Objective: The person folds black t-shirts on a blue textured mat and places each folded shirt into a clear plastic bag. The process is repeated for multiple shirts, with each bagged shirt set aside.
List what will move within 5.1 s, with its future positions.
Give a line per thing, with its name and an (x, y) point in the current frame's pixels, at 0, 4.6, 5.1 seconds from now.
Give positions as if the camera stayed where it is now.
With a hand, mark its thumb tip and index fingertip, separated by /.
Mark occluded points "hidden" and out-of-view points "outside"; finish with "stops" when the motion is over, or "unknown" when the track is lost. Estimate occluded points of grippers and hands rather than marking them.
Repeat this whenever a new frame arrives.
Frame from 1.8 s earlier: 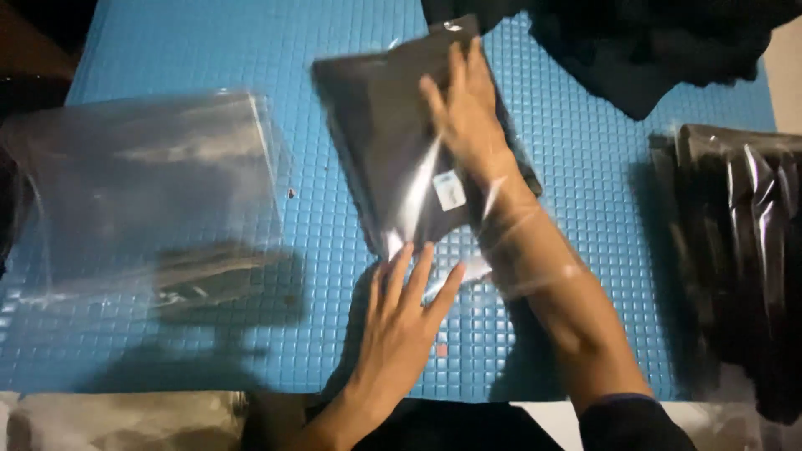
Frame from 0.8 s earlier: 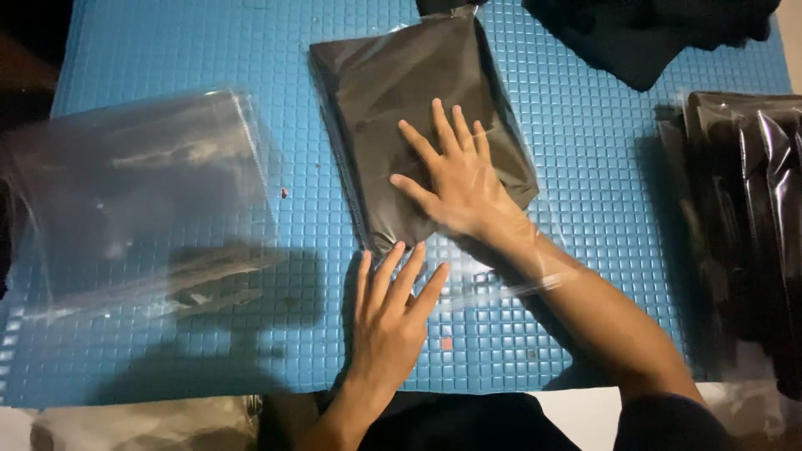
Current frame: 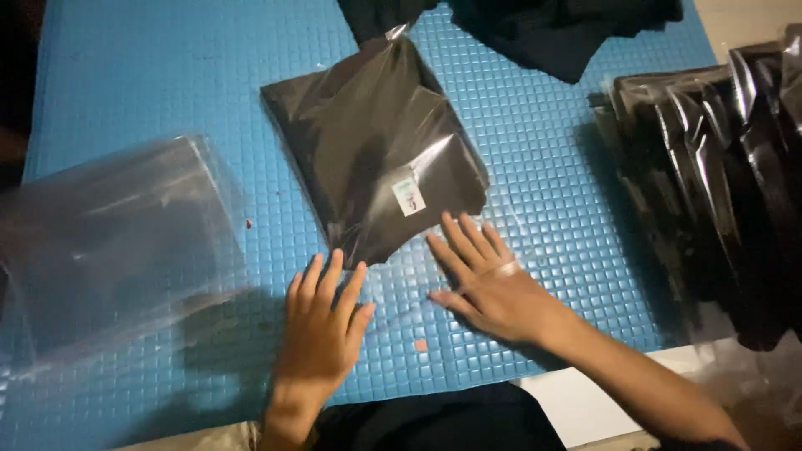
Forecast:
black t-shirt in clear plastic bag: (373, 153) (702, 96) (702, 96)
black t-shirt with white tag: (380, 15) (380, 15) outside
left hand: (369, 305)/(363, 268) (356, 219)/(353, 183) (345, 177)/(331, 143)
right hand: (434, 294)/(428, 231) (579, 329)/(598, 223) outside/(404, 16)

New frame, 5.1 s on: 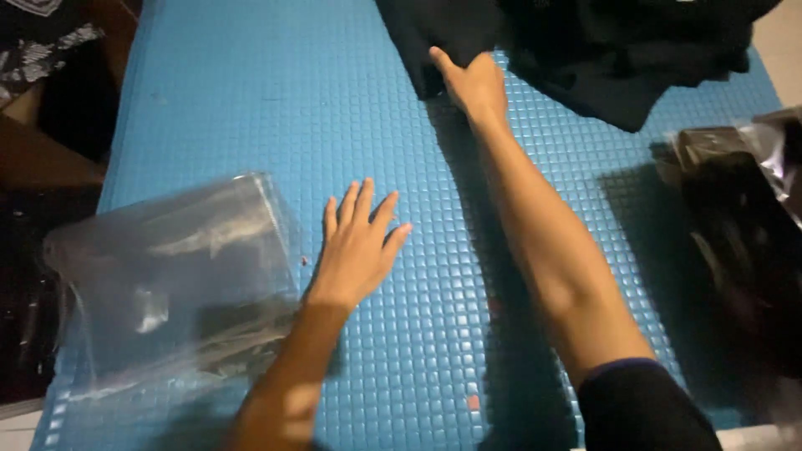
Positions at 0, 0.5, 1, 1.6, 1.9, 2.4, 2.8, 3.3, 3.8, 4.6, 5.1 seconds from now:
black t-shirt with white tag: (439, 31) (437, 144) (500, 263) (498, 289) (472, 276) (467, 243) (470, 239) (478, 212) (488, 215) (483, 189) (481, 180)
left hand: (407, 229)/(394, 193) (353, 191)/(335, 163) (411, 210)/(398, 174) (403, 243)/(385, 209) (387, 196)/(358, 171) (444, 261)/(428, 195) (399, 253)/(403, 196) (466, 248)/(447, 183) (478, 327)/(469, 224) (468, 325)/(454, 266) (444, 250)/(464, 246)
right hand: (433, 50)/(467, 71) (542, 156)/(532, 118) (511, 185)/(517, 134) (508, 172)/(524, 145) (520, 199)/(507, 193) (477, 244)/(472, 195) (513, 235)/(504, 195) (483, 260)/(475, 206) (518, 298)/(502, 232) (541, 318)/(522, 247) (513, 268)/(516, 228)

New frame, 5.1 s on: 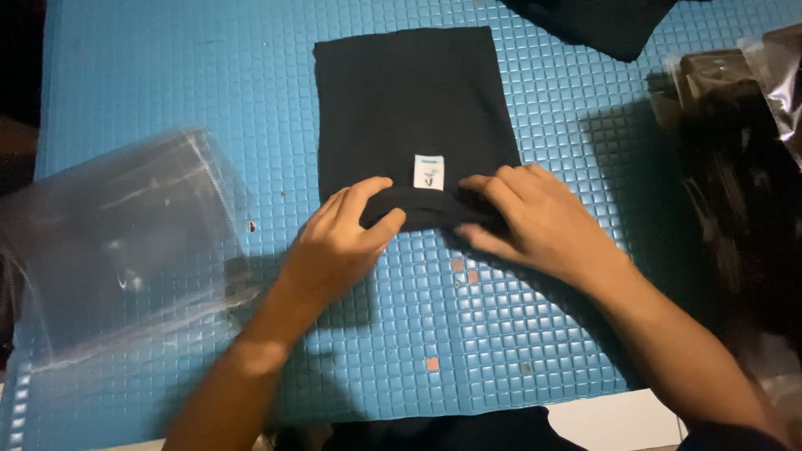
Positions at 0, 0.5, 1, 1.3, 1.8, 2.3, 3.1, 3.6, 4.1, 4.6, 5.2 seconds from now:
black t-shirt with white tag: (414, 132) (414, 127) (420, 117) (411, 121) (407, 153) (414, 177) (422, 201) (445, 187) (445, 187) (444, 176) (537, 179)
clear plastic bag: (123, 244) (123, 244) (123, 244) (123, 244) (123, 244) (123, 244) (123, 244) (119, 247) (98, 232) (183, 184) (303, 116)
left hand: (383, 214)/(403, 209) (396, 221)/(383, 211) (356, 204)/(361, 181) (355, 217)/(368, 183) (336, 265)/(363, 263) (394, 237)/(368, 156) (405, 202)/(387, 142) (217, 231)/(164, 189) (36, 196)/(46, 202) outside (393, 186)/(370, 123)
right hand: (462, 232)/(466, 186) (485, 201)/(475, 180) (460, 221)/(470, 202) (481, 197)/(487, 172) (509, 260)/(497, 237) (442, 217)/(451, 147) (452, 159)/(490, 96) (439, 206)/(442, 147) (442, 203)/(443, 144) (443, 197)/(448, 139) (563, 200)/(549, 146)

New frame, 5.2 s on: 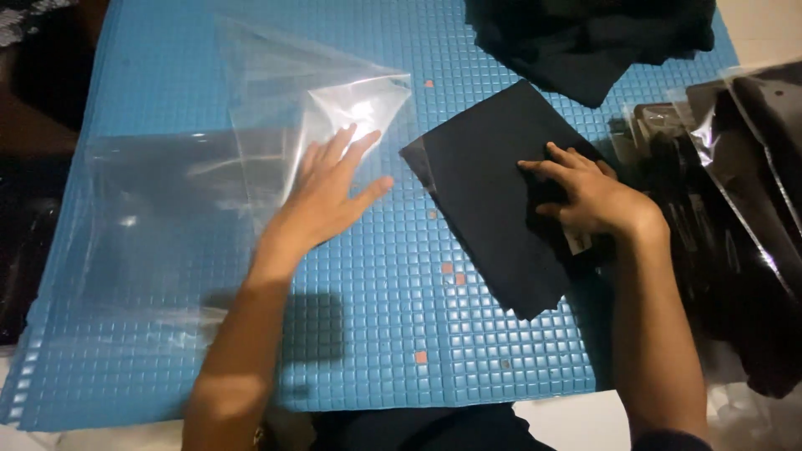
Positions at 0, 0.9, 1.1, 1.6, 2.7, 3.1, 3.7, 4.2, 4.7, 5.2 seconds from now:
clear plastic bag: (320, 132) (354, 128) (343, 139) (387, 153) (393, 131) (407, 123) (367, 126) (455, 105) (404, 103) (397, 100)
left hand: (394, 189)/(376, 139) (409, 230)/(398, 175) (412, 226)/(404, 190) (367, 190)/(355, 166) (374, 250)/(371, 188) (357, 203)/(372, 200) (244, 130)/(212, 89) (433, 246)/(435, 195) (398, 206)/(399, 180) (391, 193)/(396, 187)
right hand: (536, 213)/(524, 169) (442, 217)/(455, 143) (455, 200)/(454, 191) (526, 161)/(527, 117) (464, 212)/(457, 187) (478, 190)/(479, 184) (482, 192)/(483, 164) (490, 219)/(484, 183) (470, 193)/(469, 188) (461, 194)/(469, 189)

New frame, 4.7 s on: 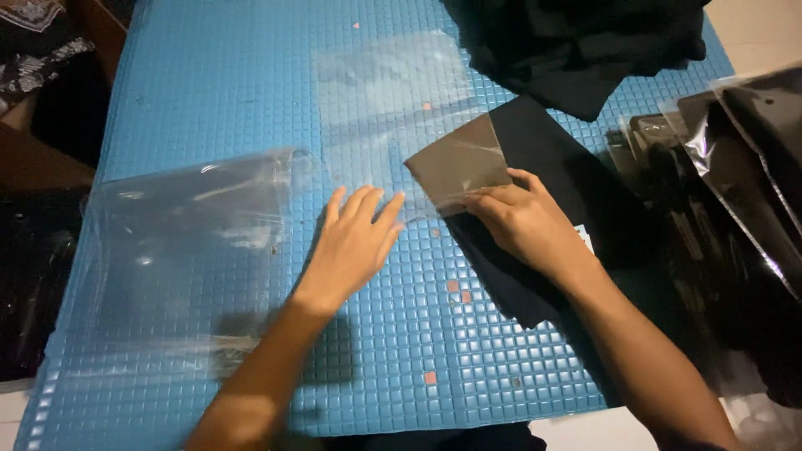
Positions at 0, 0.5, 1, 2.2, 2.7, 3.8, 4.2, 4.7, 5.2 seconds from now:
clear plastic bag: (403, 128) (396, 126) (389, 132) (396, 134) (400, 151) (415, 154) (412, 150) (414, 149) (353, 117)
left hand: (401, 227)/(402, 201) (394, 215)/(399, 209) (376, 214)/(383, 210) (372, 213)/(372, 222) (357, 198)/(352, 219) (365, 223)/(372, 237) (360, 220)/(373, 232) (361, 223)/(380, 238) (335, 193)/(335, 200)
right hand: (472, 212)/(470, 207) (463, 213)/(470, 208) (459, 213)/(460, 204) (425, 238)/(429, 209) (404, 213)/(409, 199) (372, 118)/(392, 91) (363, 132)/(376, 101) (360, 124)/(380, 88) (379, 206)/(379, 163)

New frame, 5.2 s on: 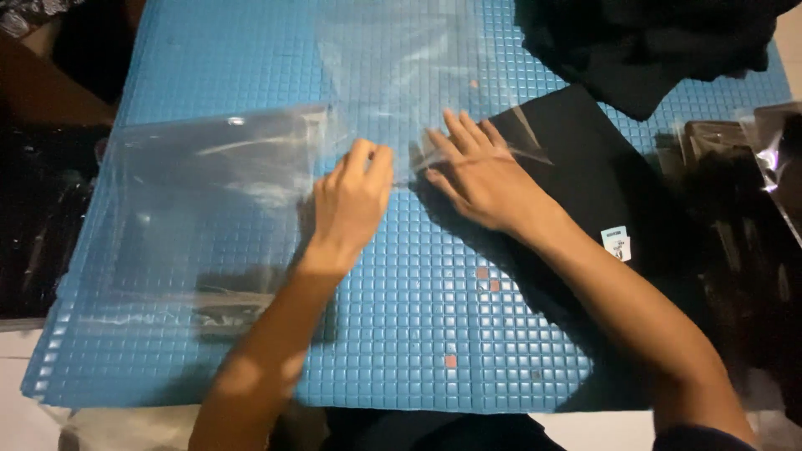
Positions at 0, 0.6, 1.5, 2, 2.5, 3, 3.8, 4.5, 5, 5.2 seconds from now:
black t-shirt with white tag: (566, 198) (561, 198) (567, 199) (545, 212) (557, 192) (559, 195) (561, 176) (575, 168) (639, 168) (592, 208)
clear plastic bag: (414, 81) (421, 75) (420, 66) (419, 72) (410, 69) (408, 68) (409, 83) (417, 97) (411, 77) (411, 73)
left hand: (383, 161)/(383, 168) (381, 153)/(377, 161) (361, 150)/(357, 152) (358, 147)/(355, 150) (351, 143)/(347, 148) (352, 148)/(354, 152) (356, 154)/(358, 160) (361, 180)/(387, 170) (410, 178)/(405, 178) (404, 165)/(401, 169)
right hand: (426, 181)/(430, 136) (605, 167)/(632, 138) (597, 199)/(619, 155) (566, 206)/(564, 163) (588, 192)/(578, 152) (544, 193)/(562, 172) (536, 180)/(555, 155) (589, 143)/(572, 88) (647, 172)/(649, 101) (611, 232)/(581, 159)

